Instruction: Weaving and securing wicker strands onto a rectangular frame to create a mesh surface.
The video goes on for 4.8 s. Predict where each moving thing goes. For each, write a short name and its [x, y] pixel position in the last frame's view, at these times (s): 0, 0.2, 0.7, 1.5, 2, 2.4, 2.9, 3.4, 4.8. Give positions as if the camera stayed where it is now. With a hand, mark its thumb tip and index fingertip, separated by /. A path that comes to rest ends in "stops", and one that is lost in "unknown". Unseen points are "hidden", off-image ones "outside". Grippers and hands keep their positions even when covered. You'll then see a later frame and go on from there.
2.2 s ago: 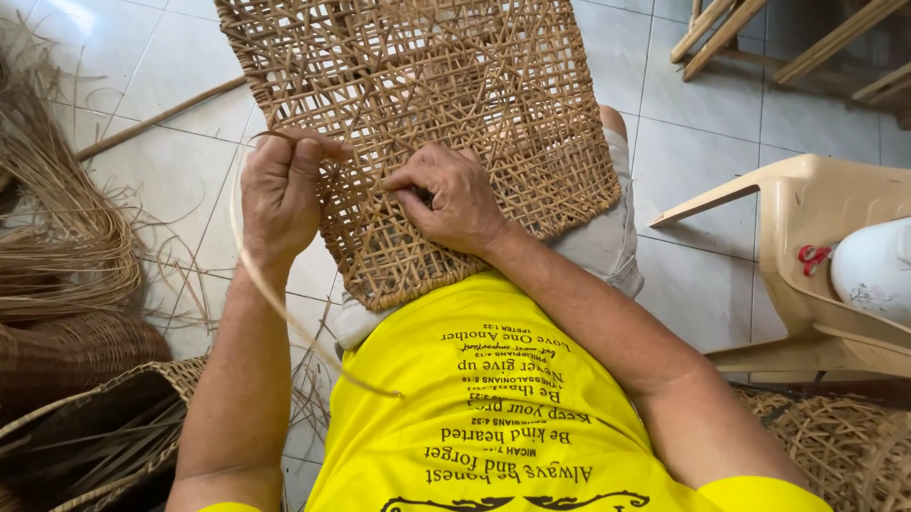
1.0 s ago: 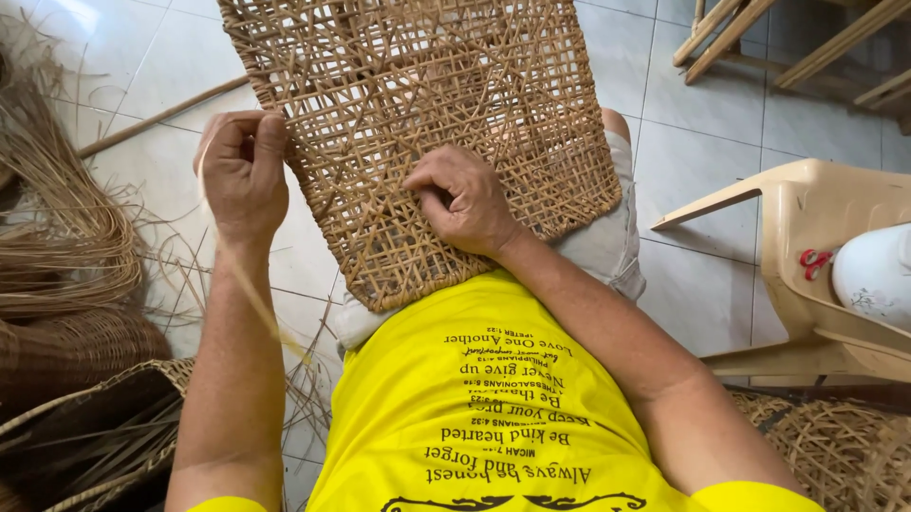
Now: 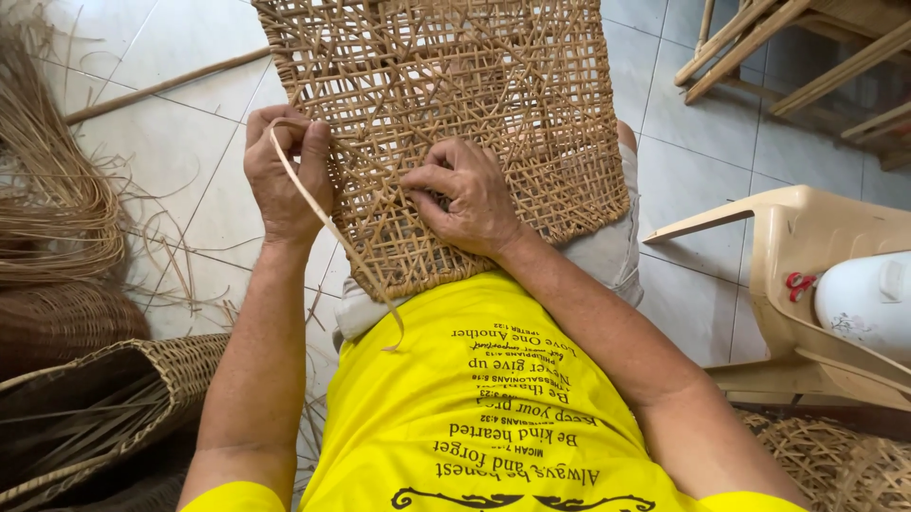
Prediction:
thin pale wicker strand: [282, 156] [265, 149] [225, 140] [282, 112] [330, 163] [430, 186] [465, 168] [481, 161] [499, 201]
left hand: [320, 119]/[323, 139] [312, 114]/[310, 139] [281, 99]/[274, 112] outside/[98, 5] [258, 108]/[241, 83] [330, 72]/[325, 54] [346, 79]/[351, 67] [359, 108]/[366, 80] [447, 261]/[468, 226]
right hand: [415, 190]/[408, 186] [416, 192]/[409, 188] [436, 179]/[424, 176] [409, 195]/[405, 193] [433, 182]/[431, 182] [426, 169]/[413, 147] [412, 158]/[402, 137] [422, 146]/[409, 123] [465, 168]/[447, 170]

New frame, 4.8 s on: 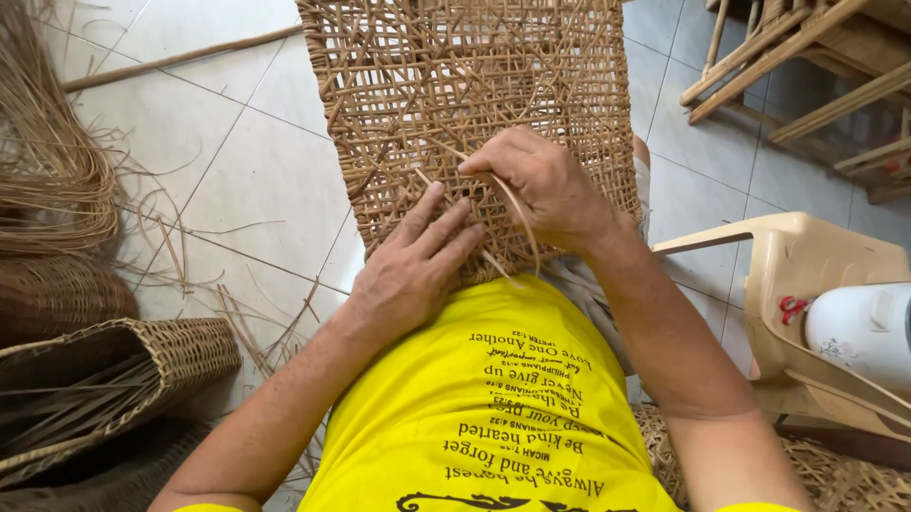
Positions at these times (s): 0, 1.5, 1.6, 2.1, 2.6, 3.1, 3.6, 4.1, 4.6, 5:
thin pale wicker strand: [515, 203] [523, 184] [524, 184] [537, 187] [530, 205] [528, 207] [440, 187] [391, 167] [342, 163] [334, 155]
left hand: [456, 259]/[480, 226] [465, 266]/[485, 247] [463, 266]/[486, 246] [460, 264]/[486, 246] [461, 263]/[486, 244] [462, 264]/[484, 245] [410, 209]/[428, 189] [384, 159]/[382, 158] [369, 156]/[369, 152] [384, 159]/[380, 157]
right hand: [485, 168]/[466, 168] [468, 149]/[455, 165] [467, 146]/[453, 161] [479, 148]/[464, 155] [462, 147]/[442, 148] [460, 152]/[443, 149] [454, 148]/[436, 153] [445, 155]/[431, 155] [435, 156]/[417, 157] [430, 157]/[415, 157]

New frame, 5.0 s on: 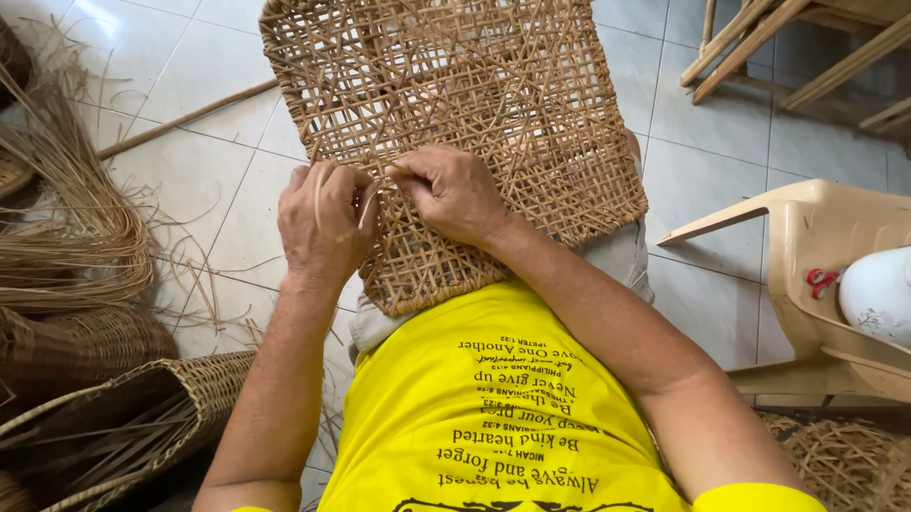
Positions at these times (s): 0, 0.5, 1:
thin pale wicker strand: [319, 192] [334, 212] [393, 148]
left hand: [368, 187]/[363, 187] [367, 188]/[363, 190] [331, 178]/[327, 183]
right hand: [408, 180]/[394, 182] [387, 185]/[380, 149] [395, 186]/[386, 162]

